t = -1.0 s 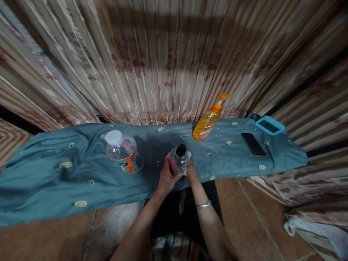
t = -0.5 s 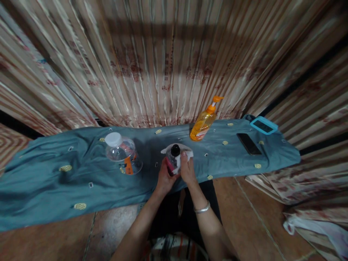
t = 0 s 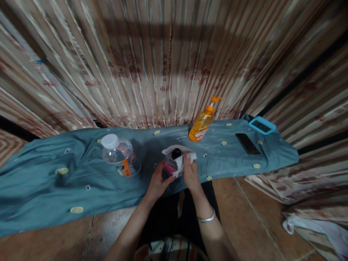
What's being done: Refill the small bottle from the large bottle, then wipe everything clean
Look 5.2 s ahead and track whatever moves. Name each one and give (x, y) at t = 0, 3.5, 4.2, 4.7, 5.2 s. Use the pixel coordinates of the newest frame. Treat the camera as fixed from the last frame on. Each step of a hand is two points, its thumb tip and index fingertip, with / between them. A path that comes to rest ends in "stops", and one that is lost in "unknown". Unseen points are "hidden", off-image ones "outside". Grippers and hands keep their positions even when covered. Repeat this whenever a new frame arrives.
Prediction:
small clear bottle with black cap and pink label: (172, 163) (167, 165) (166, 161) (160, 158) (156, 157)
white tissue: (185, 155) (179, 168) (182, 165) (184, 163) (176, 163)
left hand: (174, 176)/(168, 162) (176, 174)/(164, 160) (174, 168)/(160, 156) (168, 163)/(156, 155) (164, 164)/(152, 155)
right hand: (185, 154)/(175, 159) (178, 160)/(170, 159) unknown

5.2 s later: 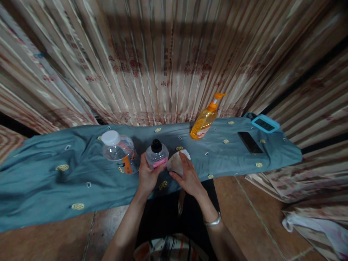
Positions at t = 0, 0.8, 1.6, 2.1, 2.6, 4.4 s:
small clear bottle with black cap and pink label: (157, 155) (196, 143) (208, 134) stops
large clear bottle with white cap and orange label: (121, 152) (121, 152) (121, 152) (121, 152) (121, 152) (159, 155)
left hand: (166, 162)/(153, 153) (200, 151)/(190, 142) (205, 149)/(199, 136) (204, 150)/(199, 137) (179, 171)/(171, 154) (165, 168)/(155, 152)
right hand: (170, 173)/(177, 153) (189, 159)/(198, 144) (199, 143)/(209, 139) (199, 142)/(210, 138) (201, 155)/(216, 147) unknown

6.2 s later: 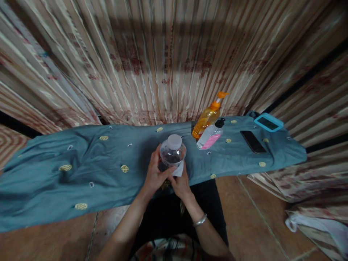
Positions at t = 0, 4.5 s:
large clear bottle with white cap and orange label: (172, 153) (152, 154)
white tissue: (178, 170) (172, 165)
left hand: (174, 167)/(164, 150) (165, 163)/(155, 155)
right hand: (168, 172)/(179, 154) (176, 151)/(161, 155)

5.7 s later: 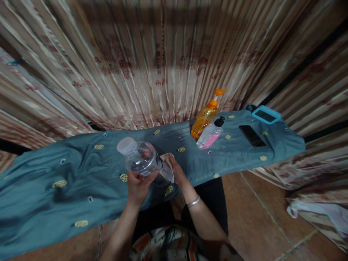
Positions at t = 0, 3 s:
large clear bottle with white cap and orange label: (142, 159) (104, 154)
left hand: (159, 169)/(149, 163) (122, 164)/(108, 158)

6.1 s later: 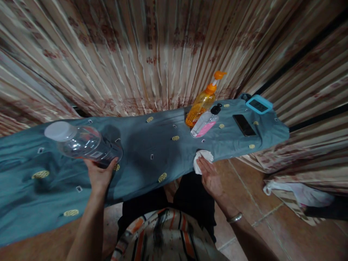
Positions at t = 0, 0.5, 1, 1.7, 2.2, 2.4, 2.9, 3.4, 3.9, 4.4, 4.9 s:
white tissue: (202, 160) (179, 165) (184, 141) (158, 130) (138, 143) (143, 146) (177, 138) (187, 139) (174, 149) (154, 157) (133, 170)
right hand: (203, 172)/(195, 160) (179, 177)/(170, 166) (184, 147)/(179, 139) (153, 136)/(149, 130) (133, 152)/(126, 147) (142, 156)/(133, 152) (179, 146)/(170, 139) (189, 148)/(182, 140) (171, 162)/(164, 152) (149, 173)/(143, 162) (128, 187)/(122, 178)

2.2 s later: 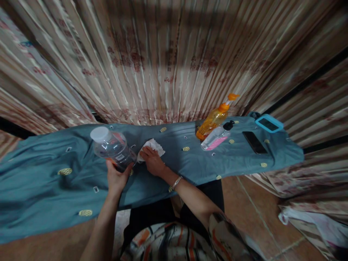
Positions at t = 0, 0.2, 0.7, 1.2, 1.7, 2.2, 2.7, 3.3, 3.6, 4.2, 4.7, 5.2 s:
white tissue: (151, 150) (156, 154) (188, 149) (198, 150) (184, 160) (165, 165) (145, 176) (177, 170) (188, 166) (192, 153) (187, 140) (179, 134)
right hand: (146, 158)/(140, 153) (154, 163)/(145, 159) (189, 156)/(181, 149) (199, 160)/(192, 151) (181, 172)/(175, 161) (160, 181)/(154, 169) (140, 193)/(134, 183) (179, 183)/(170, 175) (193, 178)/(183, 171) (192, 163)/(186, 154) (185, 149)/(182, 140) (173, 140)/(173, 133)

